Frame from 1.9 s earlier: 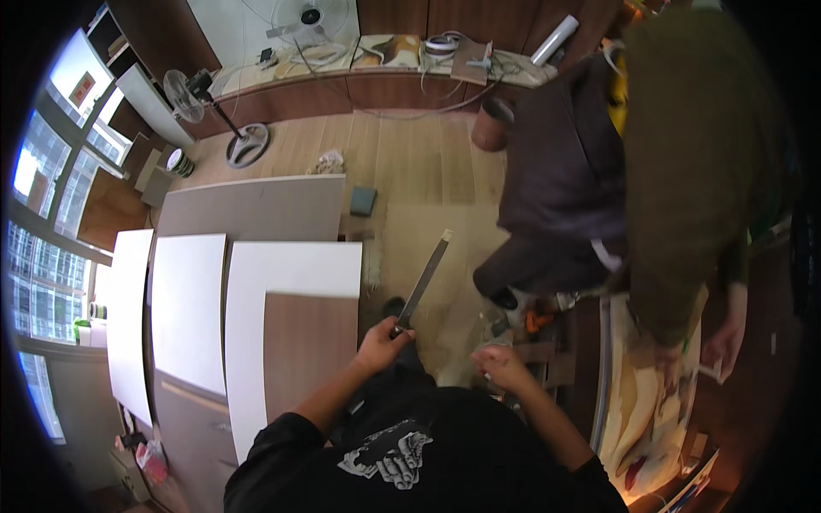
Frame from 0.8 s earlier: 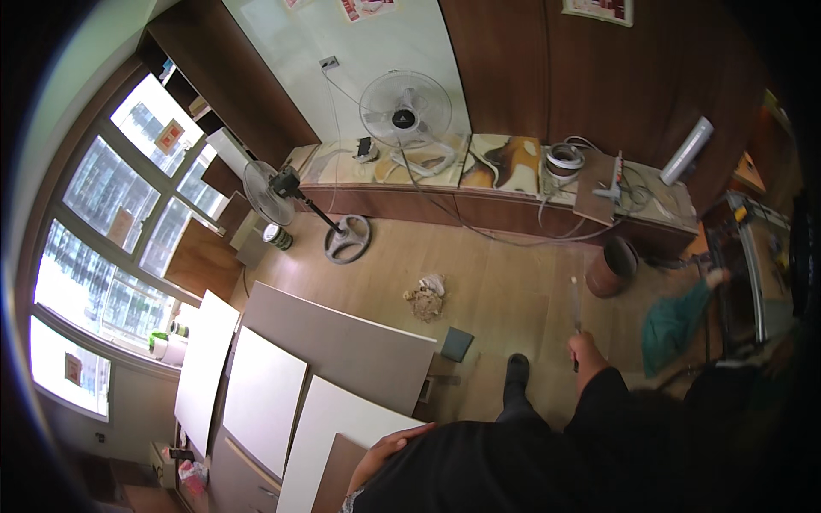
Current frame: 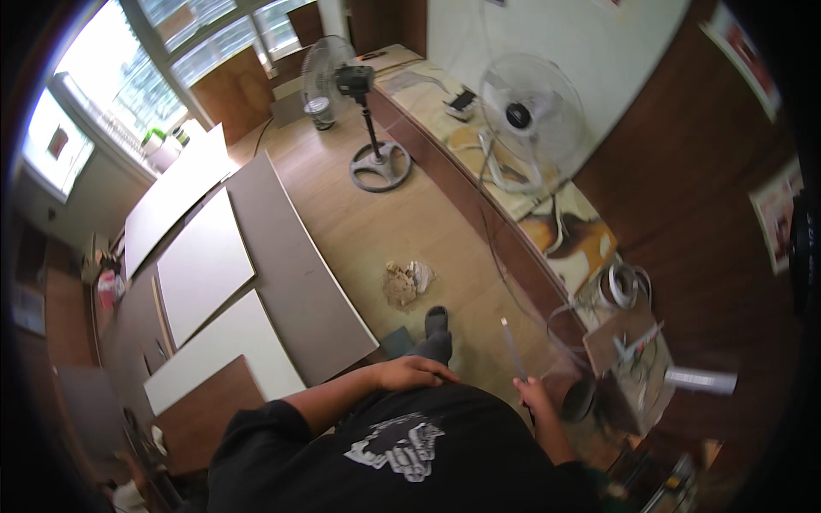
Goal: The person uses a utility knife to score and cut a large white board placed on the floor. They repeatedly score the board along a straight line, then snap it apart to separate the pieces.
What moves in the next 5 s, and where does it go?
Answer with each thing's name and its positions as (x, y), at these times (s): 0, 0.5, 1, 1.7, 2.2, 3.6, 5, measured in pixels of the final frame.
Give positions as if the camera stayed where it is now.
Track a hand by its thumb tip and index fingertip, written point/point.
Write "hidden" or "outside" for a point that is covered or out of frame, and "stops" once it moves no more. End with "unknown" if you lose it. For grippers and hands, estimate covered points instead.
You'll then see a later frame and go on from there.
long flat metal blade tool with black handle: (518, 364) (557, 307) (472, 203) (362, 167) (282, 147) (256, 115) (232, 124)
left hand: (442, 381)/(454, 383) (443, 203)/(452, 223) (412, 180)/(416, 183) (240, 71)/(253, 78) (173, 29)/(195, 23) (302, 176)/(310, 177) (299, 120)/(304, 119)
right hand: (514, 379)/(517, 387) (556, 326)/(563, 331) (487, 212)/(493, 215) (374, 171)/(375, 169) (287, 155)/(289, 154) (268, 112)/(266, 113) (240, 111)/(240, 116)

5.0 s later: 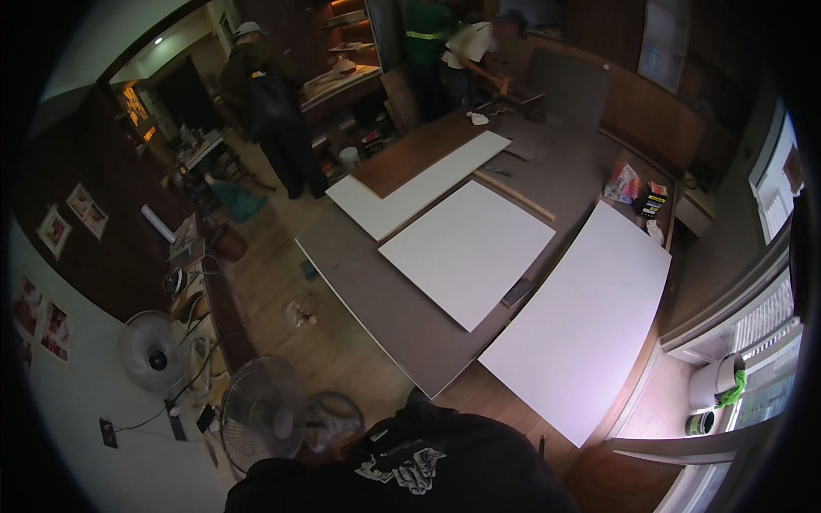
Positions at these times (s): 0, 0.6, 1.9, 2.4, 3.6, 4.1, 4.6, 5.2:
long flat metal blade tool with black handle: (541, 448) (542, 454) (598, 376) (570, 362) (569, 357) (597, 411) (553, 456) (545, 475)
left hand: (373, 437)/(370, 444) (380, 426)/(376, 432) (542, 425)/(535, 410) (522, 397)/(525, 394) (522, 397)/(525, 395) (528, 421)/(549, 409) (417, 374)/(407, 378) (413, 378)/(402, 391)
right hand: (534, 472)/(536, 468) (536, 480)/(538, 472) (573, 383)/(570, 385) (545, 427)/(549, 425) (527, 448)/(527, 452) (572, 397)/(563, 388) (535, 470)/(535, 475) (527, 488)/(528, 492)

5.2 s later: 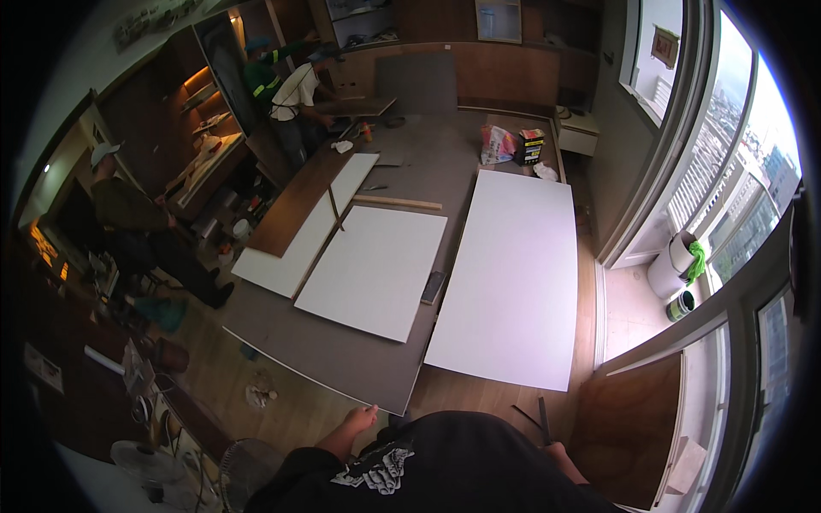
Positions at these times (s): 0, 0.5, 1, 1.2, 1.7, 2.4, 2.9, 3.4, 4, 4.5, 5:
left hand: (374, 405)/(373, 421) (367, 422)/(360, 427) (373, 413)/(370, 427) (372, 416)/(368, 430) stops

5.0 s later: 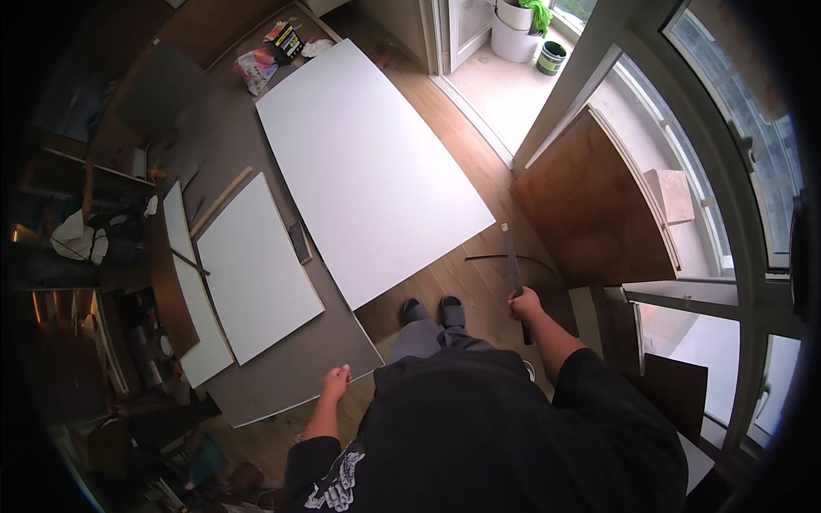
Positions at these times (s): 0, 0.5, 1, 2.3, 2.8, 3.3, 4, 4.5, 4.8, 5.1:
long flat metal blade tool with black handle: (516, 278) (510, 225) (491, 196) (514, 224) (501, 216) (503, 218) (506, 210) (486, 200) stops
left hand: (346, 366)/(349, 374) (395, 250)/(385, 238) (408, 184)/(393, 170) unknown
right hand: (510, 300)/(511, 299) (502, 247)/(503, 246) (483, 211)/(487, 209) (501, 238)/(501, 242) (495, 232)/(496, 234) (494, 229)/(493, 231) (506, 223)/(511, 222) (493, 212)/(493, 220) stops

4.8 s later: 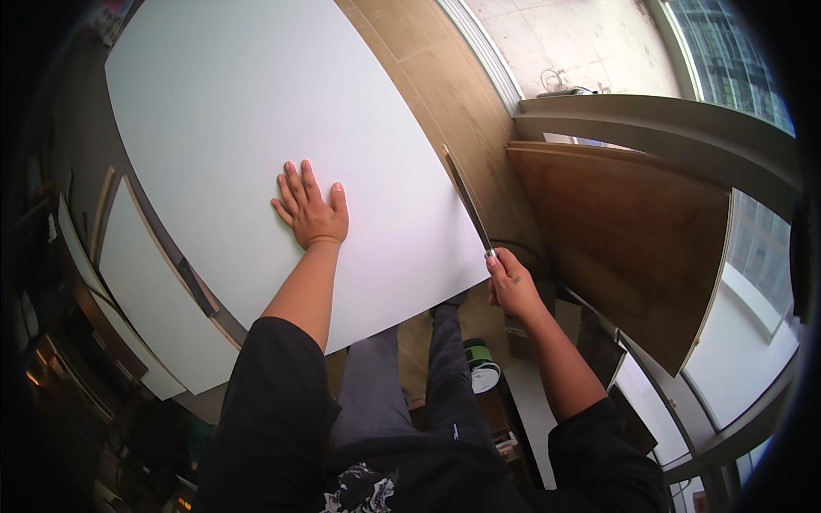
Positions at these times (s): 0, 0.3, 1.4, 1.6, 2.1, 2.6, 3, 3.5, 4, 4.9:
right hand: (490, 259)/(486, 265) (489, 261)/(489, 272) (484, 261)/(487, 278) (483, 261)/(484, 278) (493, 258)/(491, 271) (492, 265)/(495, 276) (491, 266)/(495, 281) (491, 263)/(497, 282) (490, 260)/(499, 279) (484, 247)/(492, 262)

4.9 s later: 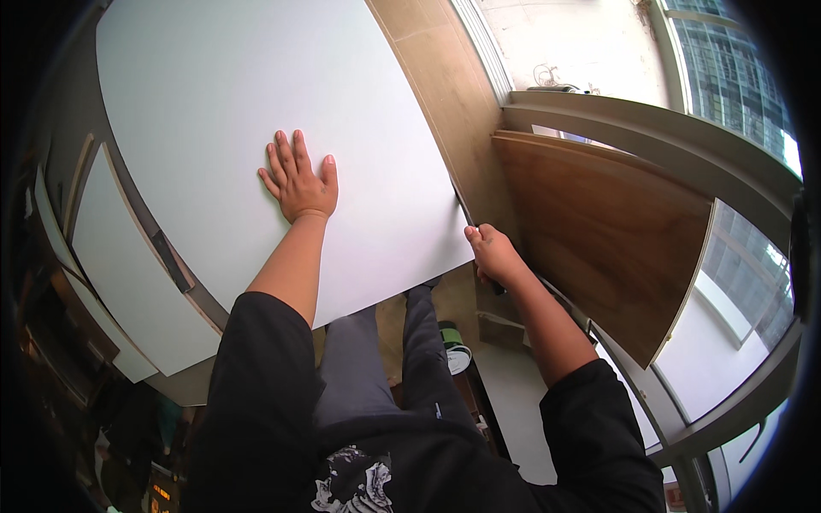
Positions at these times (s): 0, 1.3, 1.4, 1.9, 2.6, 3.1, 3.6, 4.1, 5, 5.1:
long flat metal blade tool with black handle: (468, 221) (479, 145) (477, 144) (471, 151) (529, 153) (511, 168) (476, 214) (471, 216) (477, 232) (476, 232)
right hand: (469, 229)/(475, 245) (468, 186)/(470, 184) (467, 187)/(470, 185) (465, 189)/(467, 187) (514, 185)/(520, 191) (498, 201)/(505, 209) (484, 234)/(484, 247) (475, 233)/(481, 247) (480, 245)/(488, 257) (480, 246)/(488, 258)

